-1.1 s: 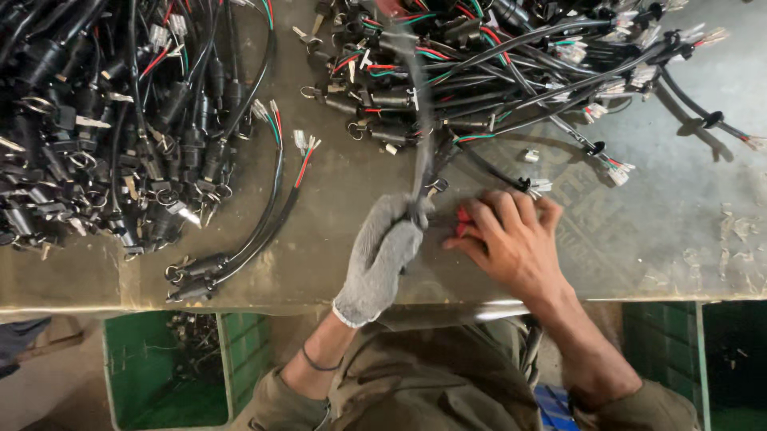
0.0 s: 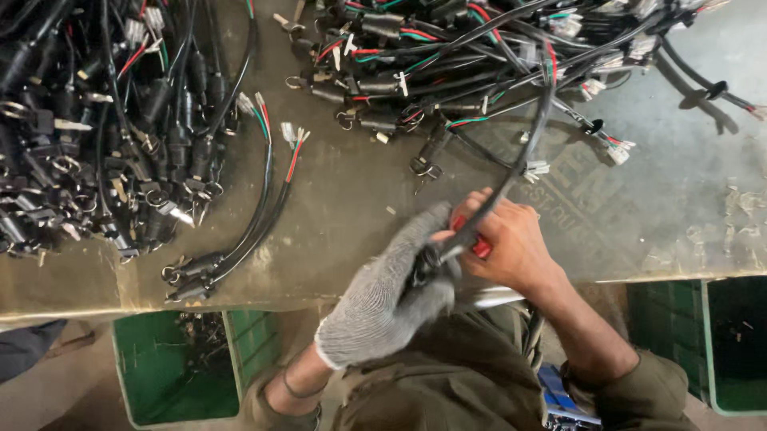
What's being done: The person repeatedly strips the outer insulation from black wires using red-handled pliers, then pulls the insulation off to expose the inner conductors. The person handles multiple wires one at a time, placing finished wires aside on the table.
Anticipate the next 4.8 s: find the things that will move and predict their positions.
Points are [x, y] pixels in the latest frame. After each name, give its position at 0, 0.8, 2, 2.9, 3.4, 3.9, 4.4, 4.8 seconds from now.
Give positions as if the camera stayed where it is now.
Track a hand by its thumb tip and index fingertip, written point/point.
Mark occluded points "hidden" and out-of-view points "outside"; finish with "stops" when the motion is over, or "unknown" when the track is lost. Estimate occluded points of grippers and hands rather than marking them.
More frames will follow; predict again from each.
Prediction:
red-handled pliers: [473, 239] [466, 247] [488, 199] stops
black wire with key switch: [461, 237] [463, 211] hidden hidden hidden hidden hidden hidden
black wire with key switch: hidden hidden [442, 85] [400, 200] [379, 243] [567, 330] [403, 193] [408, 221]
left hand: [440, 281]/[431, 207] [424, 247]/[426, 196] [370, 177]/[344, 126] [443, 216]/[456, 207] [398, 232]/[432, 224] [530, 349]/[542, 325] [418, 225]/[420, 205] [435, 243]/[400, 180]
right hand: [460, 246]/[463, 223] [446, 254]/[460, 230] [438, 109]/[427, 85] [436, 234]/[411, 247] [440, 248]/[449, 255] outside/[723, 324] [440, 236]/[461, 186] [464, 238]/[462, 210]

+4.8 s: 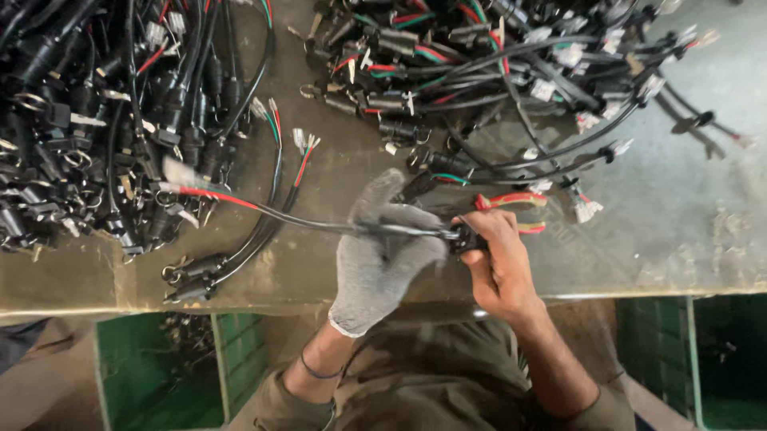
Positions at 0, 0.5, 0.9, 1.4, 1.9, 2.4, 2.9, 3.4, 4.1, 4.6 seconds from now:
red-handled pliers: [491, 207] [491, 207] [491, 207] [491, 207] [483, 214] [483, 243] [477, 249] [479, 254] [479, 259] [482, 227]
black wire with key switch: [413, 231] [445, 214] [438, 217] [445, 219] [441, 198] [474, 245] [461, 231] [468, 224] [479, 249] [141, 118]
left hand: [440, 253]/[409, 190] [464, 249]/[455, 207] [456, 270]/[469, 228] [456, 256]/[464, 244] [424, 233]/[437, 216] [440, 251]/[459, 216] [453, 282]/[438, 211] [443, 263]/[441, 213] [457, 294]/[468, 230] [156, 144]/[58, 110]
right hand: [466, 249]/[466, 222] [470, 243]/[460, 231] [462, 253]/[456, 253] [453, 262]/[452, 231] [466, 235]/[494, 196] [464, 246]/[476, 230] [466, 257]/[473, 234] [472, 256]/[487, 244] [449, 251]/[461, 232] [722, 309]/[698, 290]

